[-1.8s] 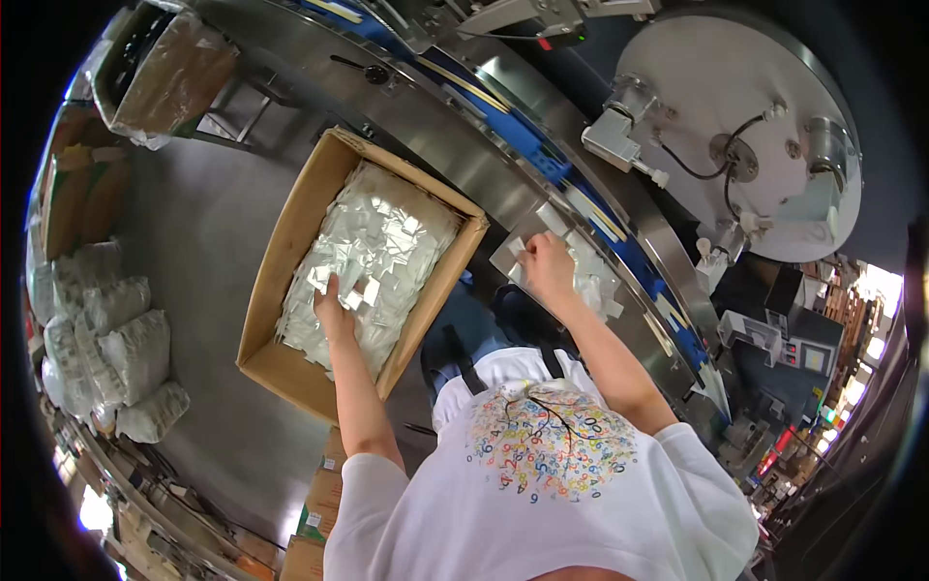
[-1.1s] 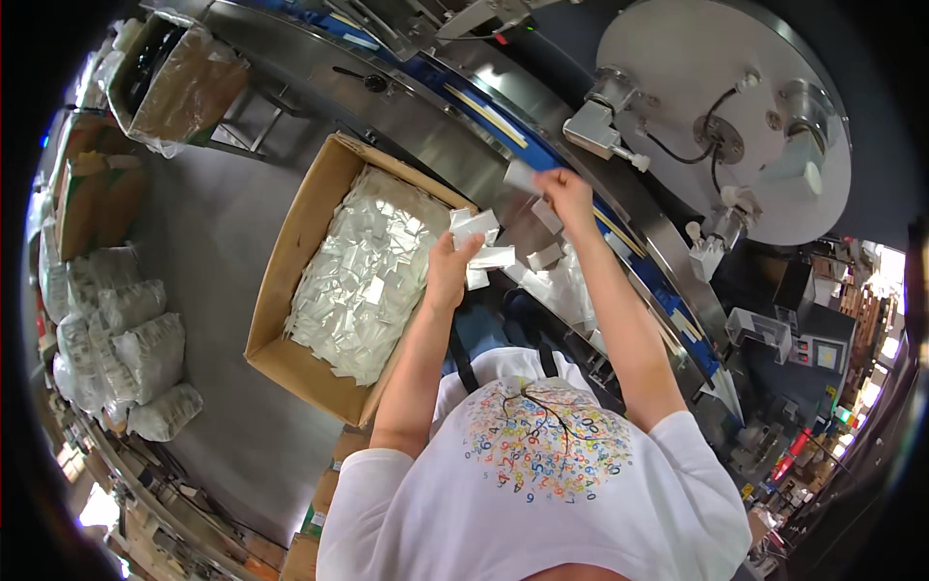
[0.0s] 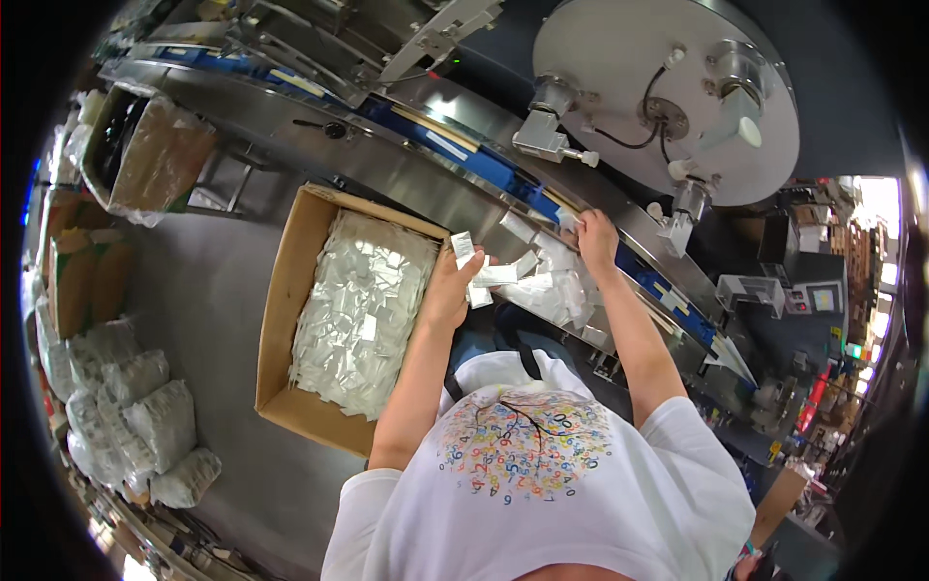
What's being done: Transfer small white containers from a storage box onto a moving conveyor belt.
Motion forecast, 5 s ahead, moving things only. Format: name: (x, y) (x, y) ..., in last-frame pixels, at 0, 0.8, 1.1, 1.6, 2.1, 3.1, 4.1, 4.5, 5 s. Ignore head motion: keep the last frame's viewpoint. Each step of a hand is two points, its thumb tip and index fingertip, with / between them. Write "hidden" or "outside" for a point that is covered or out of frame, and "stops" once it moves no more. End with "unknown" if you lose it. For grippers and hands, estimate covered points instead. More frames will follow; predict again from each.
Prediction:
bunch of small white packets: (480, 270) (569, 266) (609, 289) (607, 281) (580, 262) hidden hidden hidden hidden
bunch of small white packets: hidden hidden hidden hidden hidden hidden (351, 299) (446, 256) (517, 250)
small white packet: hidden (690, 308) (666, 304) hidden hidden hidden hidden hidden hidden
left hand: (480, 254)/(482, 249) (578, 271)/(577, 258) (617, 287)/(615, 277) (618, 277)/(614, 276) (584, 262)/(587, 253) (386, 240)/(366, 238) (350, 293)/(337, 297) (446, 254)/(438, 242) (515, 250)/(499, 240)
right hand: (580, 225)/(583, 222) (686, 315)/(689, 314) (677, 315)/(686, 308) (655, 282)/(661, 280) (605, 268)/(611, 266) (530, 188)/(537, 181) (516, 237)/(521, 232) (491, 245)/(498, 207) (580, 275)/(588, 275)

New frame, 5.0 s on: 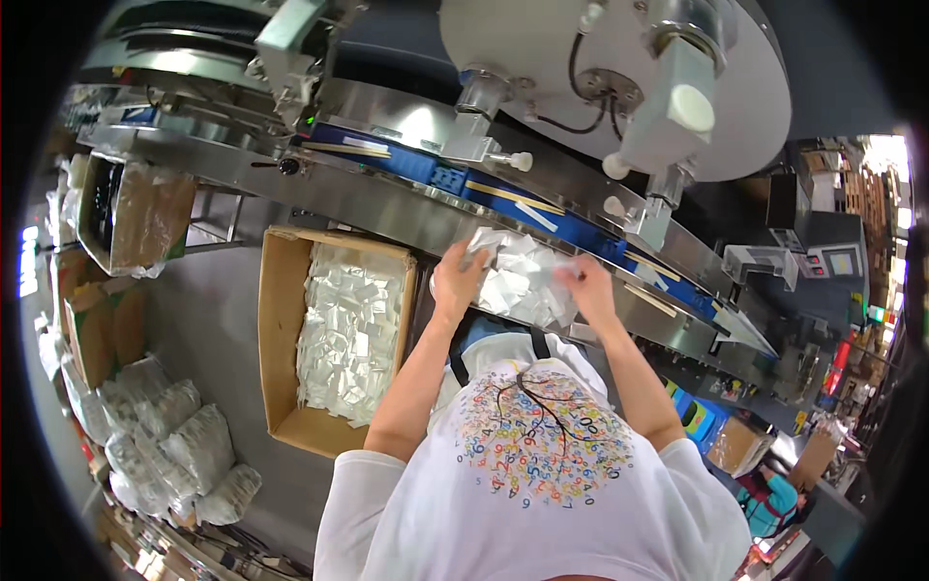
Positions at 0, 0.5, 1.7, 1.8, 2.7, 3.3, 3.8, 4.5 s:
bunch of small white packets: (488, 254) (495, 248) (457, 241) (459, 242) (422, 235) hidden hidden hidden
left hand: (484, 256)/(469, 245) (495, 250)/(496, 247) (452, 242)/(456, 241) (454, 242)/(459, 240) (413, 234)/(429, 228) (400, 253)/(393, 246) (369, 255)/(336, 248) (341, 301)/(347, 304)
right hand: (558, 273)/(568, 271) (633, 246)/(633, 257) (472, 240)/(485, 225) (471, 243)/(483, 232) (449, 221)/(456, 212) (411, 198)/(421, 190) (494, 251)/(500, 246) (369, 262)/(371, 239)

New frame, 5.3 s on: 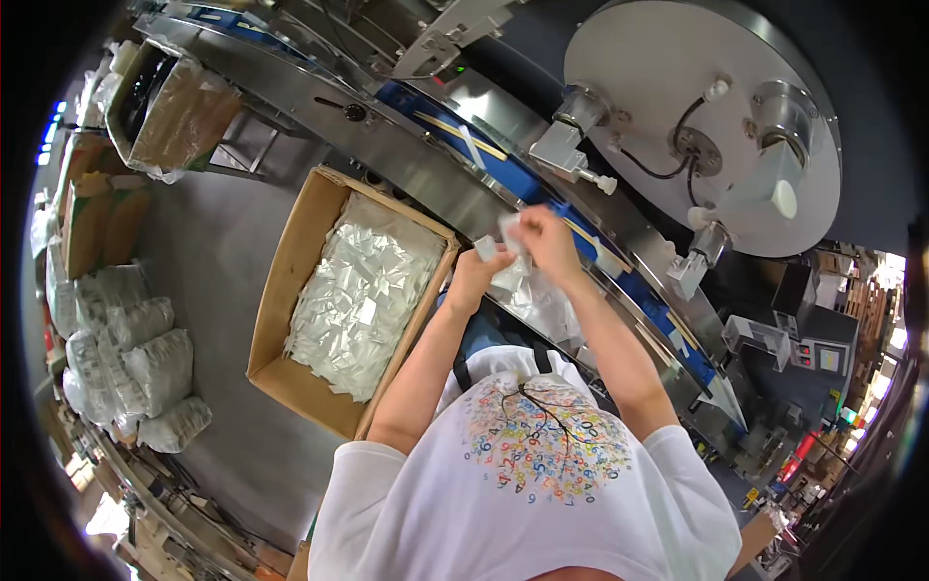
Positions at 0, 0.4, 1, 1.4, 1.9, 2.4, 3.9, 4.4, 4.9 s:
bunch of small white packets: (493, 251) (493, 248) (424, 226) hidden hidden hidden hidden hidden hidden
bunch of small white packets: hidden hidden hidden hidden hidden hidden (526, 278) (514, 274) (504, 257)
left hand: (514, 252)/(514, 247) (496, 234)/(505, 232) (426, 214)/(443, 204) (439, 239)/(424, 226) (405, 312)/(374, 306) (402, 310)/(396, 310) (548, 296)/(544, 279) (524, 286)/(523, 274) (513, 262)/(512, 249)
right hand: (518, 225)/(526, 222) (518, 236)/(520, 232) (504, 166)/(505, 180) (481, 210)/(483, 210) (391, 291)/(398, 282) (515, 170)/(522, 168) (605, 261)/(612, 264) (563, 208)/(578, 205) (573, 242)/(579, 241)

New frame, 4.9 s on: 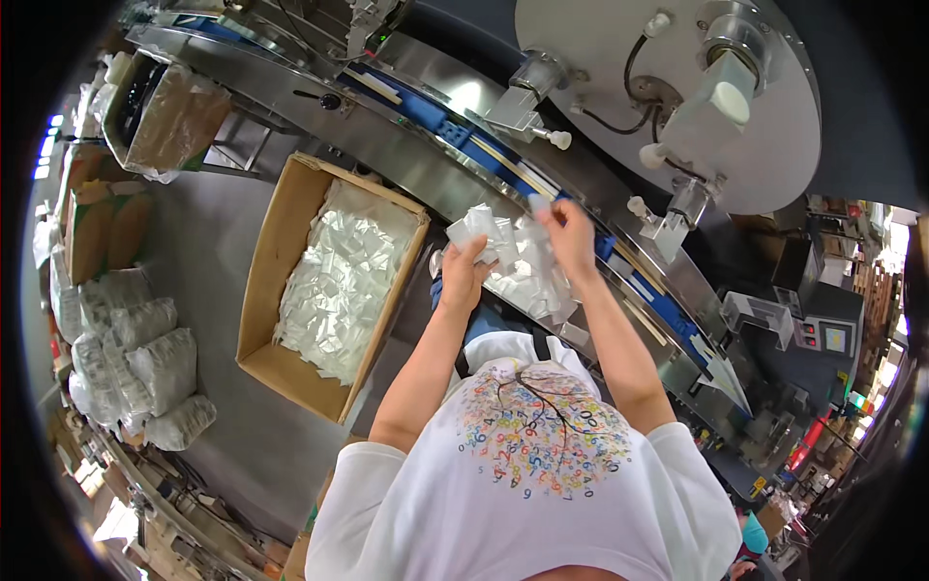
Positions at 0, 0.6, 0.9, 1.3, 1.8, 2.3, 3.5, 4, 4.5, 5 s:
bunch of small white packets: (475, 232) (471, 229) (475, 233) (476, 229) (470, 228) (466, 226) (473, 234) (454, 233) (455, 229) hidden
left hand: (483, 237)/(482, 225) (486, 244)/(481, 227) (481, 240)/(484, 229) (480, 237)/(485, 227) (472, 233)/(480, 222) (474, 230)/(476, 220) (472, 240)/(471, 230) (457, 231)/(456, 220) (433, 231)/(441, 222) (374, 336)/(373, 322)
right hand: (545, 214)/(552, 213) (561, 208)/(566, 205) (597, 227)/(597, 218) (574, 206)/(581, 203) (510, 206)/(516, 199) (499, 185)/(504, 184) (494, 219)/(502, 216) (485, 222)/(493, 222) (456, 232)/(457, 225) (492, 145)/(512, 141)

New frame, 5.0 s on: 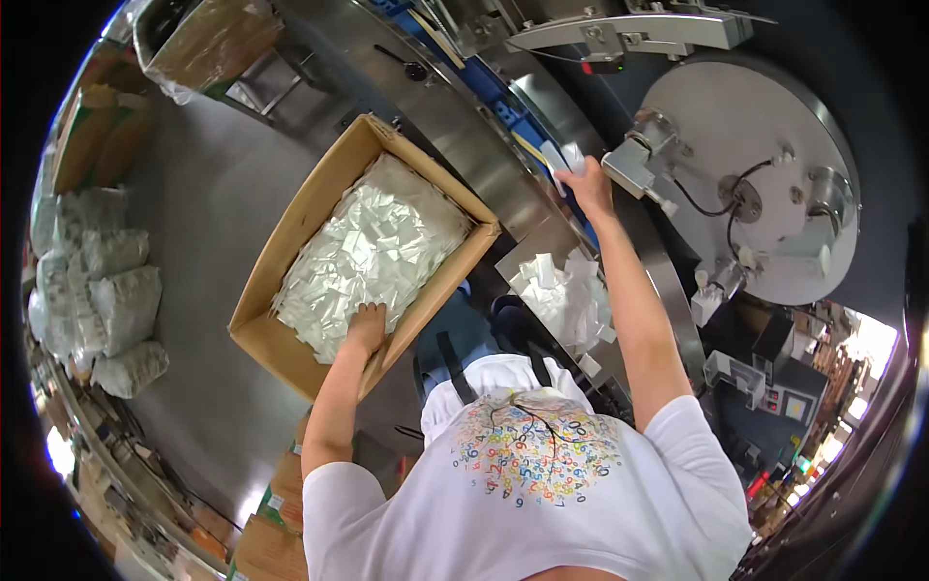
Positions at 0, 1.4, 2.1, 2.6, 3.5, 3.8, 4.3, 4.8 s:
bunch of small white packets: hidden hidden hidden (576, 294) (585, 299) (615, 314) (616, 309) (594, 276)
left hand: (379, 329)/(379, 314) (499, 257)/(493, 242) (627, 304)/(627, 301) (580, 295)/(580, 280) (584, 305)/(577, 294) (619, 320)/(608, 315) (619, 316)/(609, 311) (603, 280)/(600, 275)
right hand: (560, 172)/(576, 173) (617, 239)/(625, 245) (673, 355)/(678, 355) (599, 342)/(605, 336) (610, 334)/(612, 334) (657, 337)/(662, 335) (652, 329)/(655, 330) (609, 292)/(611, 294)

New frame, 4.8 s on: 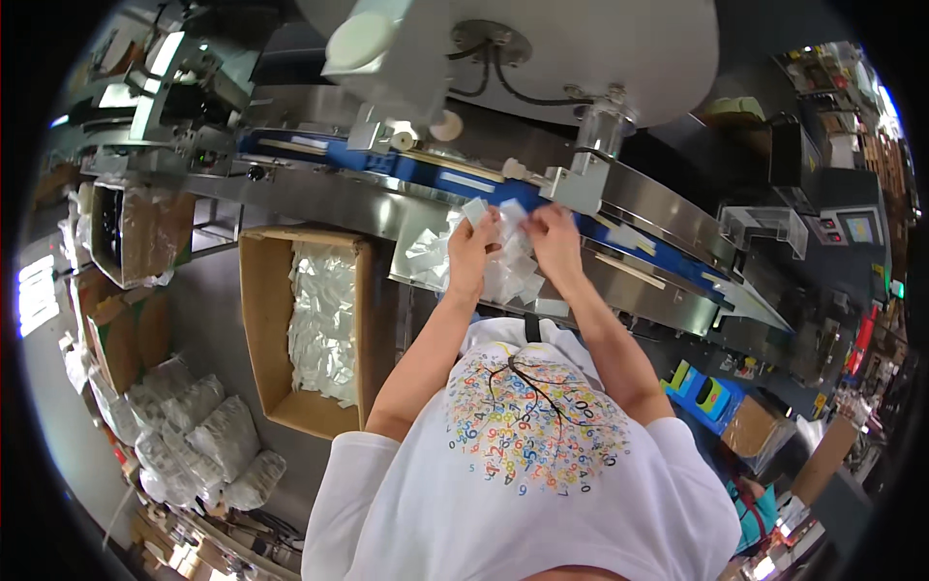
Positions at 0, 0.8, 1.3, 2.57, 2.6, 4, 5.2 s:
bunch of small white packets: (491, 219) (443, 231) hidden hidden hidden hidden hidden
bunch of small white packets: hidden hidden hidden (518, 251) (521, 252) (571, 253) (574, 258)
left hand: (492, 220)/(495, 215) (433, 232)/(442, 229) (490, 244)/(464, 212) (517, 246)/(515, 235) (519, 248)/(516, 236) (572, 249)/(558, 237) (577, 251)/(569, 238)
right hand: (522, 223)/(532, 222) (457, 217)/(461, 204) (511, 225)/(506, 217) (674, 253)/(676, 250) (671, 251)/(673, 247) (590, 257)/(593, 254) (636, 239)/(643, 230)

